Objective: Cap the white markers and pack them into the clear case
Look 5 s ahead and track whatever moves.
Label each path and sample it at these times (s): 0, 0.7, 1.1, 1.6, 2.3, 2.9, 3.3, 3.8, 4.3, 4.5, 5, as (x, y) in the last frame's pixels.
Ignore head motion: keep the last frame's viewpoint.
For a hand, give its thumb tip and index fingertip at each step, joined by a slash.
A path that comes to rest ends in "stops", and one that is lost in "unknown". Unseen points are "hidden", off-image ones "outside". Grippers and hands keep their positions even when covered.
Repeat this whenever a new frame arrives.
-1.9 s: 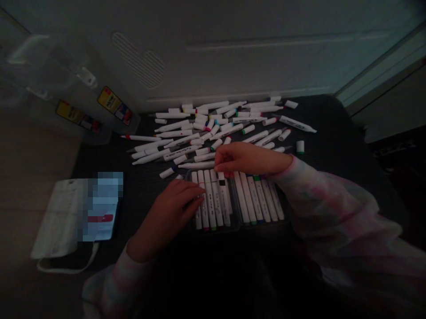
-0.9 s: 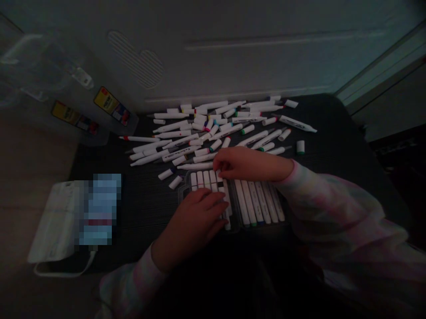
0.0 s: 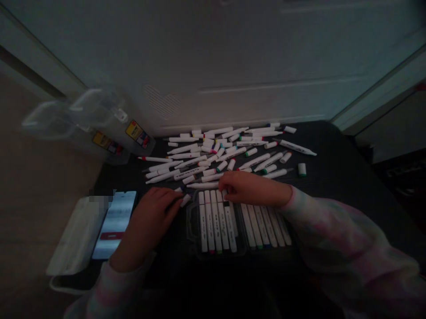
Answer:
left hand: (184, 201)/(185, 197) (199, 136)/(197, 134) (193, 134)/(191, 132) (189, 136)/(189, 135) (186, 154)/(185, 155) (173, 154)/(174, 156) (165, 153)/(167, 154) (178, 145)/(180, 140) (171, 145)/(175, 146) (170, 146)/(174, 147) (170, 144)/(170, 144)
right hand: (229, 197)/(221, 194) (298, 111)/(283, 115) (283, 101)/(276, 110) (255, 134)/(251, 137) (242, 150)/(238, 151) (242, 151)/(240, 153) (243, 152)/(241, 153) (242, 151)/(240, 153) (241, 151)/(239, 151) (242, 150)/(239, 151) (246, 141)/(245, 143)

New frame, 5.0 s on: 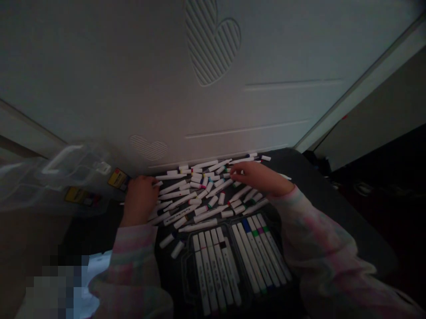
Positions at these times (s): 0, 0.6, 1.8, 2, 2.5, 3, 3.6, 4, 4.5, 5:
white marker cap: hidden (160, 182) (137, 180) (133, 184) (93, 177) (99, 183) (156, 186) (205, 200) (203, 210) (208, 205)
left hand: (157, 185)/(157, 184) (160, 183)/(159, 182) (137, 185)/(138, 182) (133, 188)/(136, 182) (102, 183)/(104, 170) (108, 186)/(112, 175) (162, 189)/(166, 181) (210, 202)/(210, 167) (210, 211)/(201, 164) (216, 212)/(213, 202)
right hand: (233, 176)/(232, 177) (265, 165)/(262, 165) (193, 206)/(194, 207) (194, 200)/(195, 200) (198, 190)/(201, 190) (221, 172)/(222, 173) (233, 164)/(232, 166) (210, 206)/(209, 198) (206, 212)/(209, 205) (210, 203)/(211, 203)

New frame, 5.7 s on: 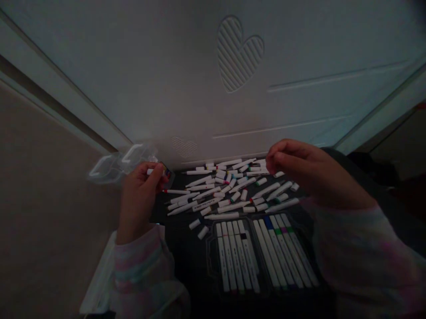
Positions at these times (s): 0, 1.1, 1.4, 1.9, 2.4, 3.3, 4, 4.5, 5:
white marker with red band: (175, 191) (178, 192) (179, 193) (228, 177) (282, 143) (260, 168) (253, 169) (262, 166) (267, 172)
white marker cap: (150, 172) hidden hidden hidden hidden (215, 160) (220, 158) (236, 157) (239, 171)
left hand: (163, 167)/(164, 172) (177, 194)/(176, 190) (175, 195)/(173, 192) (219, 182)/(217, 176) (214, 147)/(216, 133) (211, 148)/(216, 144) (213, 145)/(227, 139) (235, 154)/(237, 161) (242, 173)/(239, 181)
right hand: (274, 156)/(273, 164) (327, 133)/(325, 144) (322, 134)/(320, 143) (260, 170)/(251, 163) (284, 145)/(280, 146) (263, 172)/(256, 170) (252, 175)/(246, 171) (255, 171)/(250, 168) (260, 179)/(254, 178)

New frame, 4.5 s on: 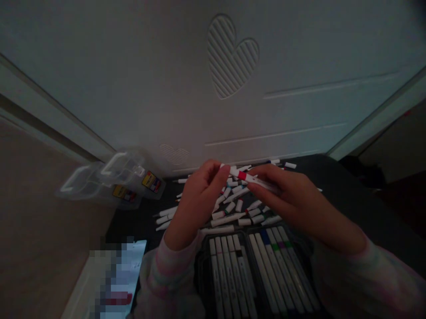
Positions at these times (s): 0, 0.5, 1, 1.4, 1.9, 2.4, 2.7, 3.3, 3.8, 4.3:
white marker with red band: (259, 183) (264, 189) (277, 197) (283, 201) (285, 210) (282, 199) (268, 191) stops
white marker cap: (230, 170) (234, 187) (244, 200) (248, 204) (249, 214) (250, 199) (240, 184) (243, 188) stops
left hand: (229, 168)/(231, 175) (236, 190)/(233, 197) (237, 197)/(242, 223) (239, 202)/(236, 223) (238, 214)/(231, 234) (238, 192)/(231, 212) (229, 180)/(229, 196) (236, 188)/(234, 194) (238, 192)/(235, 193) (241, 195)/(236, 193)
right hand: (251, 187)/(245, 182) (256, 196)/(250, 193) (269, 207)/(262, 203) (275, 211)/(274, 215) (275, 220)/(269, 220) (270, 208)/(268, 211) (258, 199)/(250, 194) (258, 198)/(245, 193) (254, 199)/(246, 195) (250, 201)/(251, 200)

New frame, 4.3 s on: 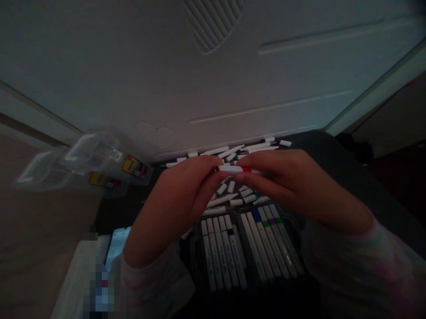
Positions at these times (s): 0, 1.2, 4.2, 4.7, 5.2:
white marker with red band: (255, 171) (286, 160) hidden hidden hidden
white marker cap: (230, 168) (292, 115) hidden hidden hidden
left hand: (228, 175)/(223, 173) (233, 249)/(236, 238) (205, 267)/(207, 238) (219, 227)/(221, 218) (222, 221)/(212, 218)
right hand: (237, 181)/(240, 180) (293, 140)/(285, 97) unknown

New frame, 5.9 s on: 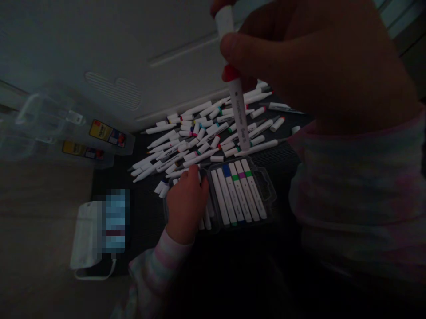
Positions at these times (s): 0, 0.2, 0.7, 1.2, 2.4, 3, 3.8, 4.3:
white marker with red band: (238, 105) (235, 110) (225, 120) (225, 123) (243, 173) (240, 183) stops
white marker cap: (225, 22) (221, 33) (203, 64) (203, 64) (212, 150) (215, 160) stops
white marker with black band: (210, 202) (210, 202) (210, 202) (210, 202) (212, 173) (214, 178) (208, 203) (208, 203)
left hand: (203, 178)/(199, 173) (201, 178)/(198, 173) (203, 179)/(196, 173) (199, 180)/(197, 172) (215, 177)/(215, 173) (219, 182)/(216, 178) (199, 180)/(198, 176) (203, 193)/(200, 181)
right hand: (236, 51)/(213, 8) (229, 55)/(207, 19) (212, 83)/(196, 55) (211, 83)/(193, 57) (213, 162)/(221, 166) (217, 172)/(216, 171) (217, 171)/(222, 170) (218, 171)/(224, 173)

